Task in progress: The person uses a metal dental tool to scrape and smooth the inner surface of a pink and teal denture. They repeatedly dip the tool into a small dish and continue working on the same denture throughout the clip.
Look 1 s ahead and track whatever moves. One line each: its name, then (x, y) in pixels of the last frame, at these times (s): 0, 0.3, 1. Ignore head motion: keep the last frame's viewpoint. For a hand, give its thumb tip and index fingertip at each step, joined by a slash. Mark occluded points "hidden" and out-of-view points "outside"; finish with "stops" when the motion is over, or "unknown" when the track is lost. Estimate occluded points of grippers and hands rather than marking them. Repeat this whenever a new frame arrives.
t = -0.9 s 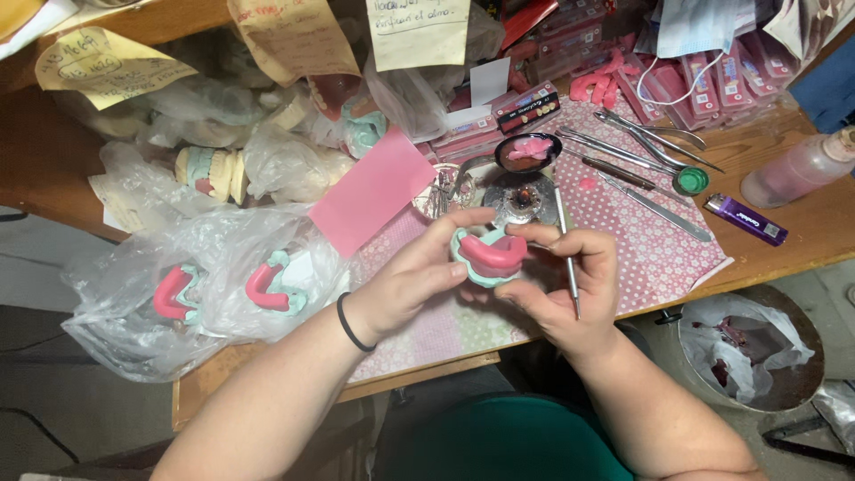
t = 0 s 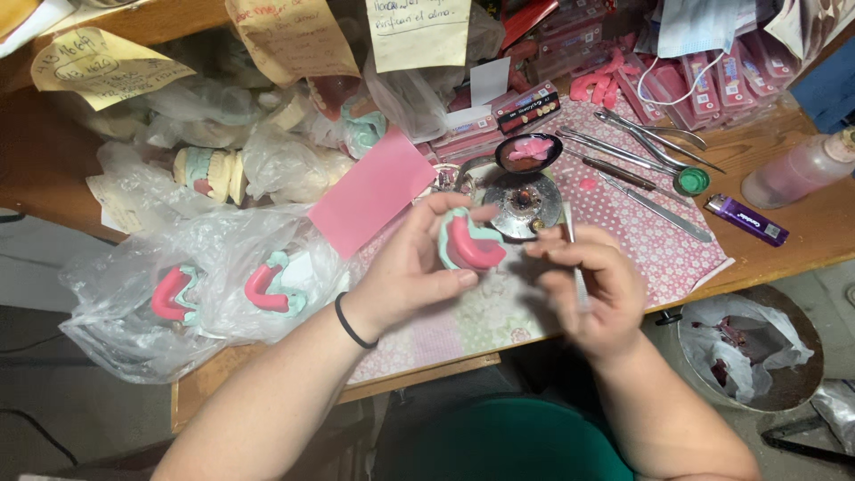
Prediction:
pink and teal denture: (470, 242) (466, 238) (483, 261)
slim metal dental tool: (576, 261) (614, 237) (600, 219)
left hand: (478, 282)/(472, 201) (476, 279)/(464, 195) (484, 298)/(491, 219)
right hand: (539, 277)/(553, 258) (598, 223)/(576, 209) (604, 220)/(594, 205)

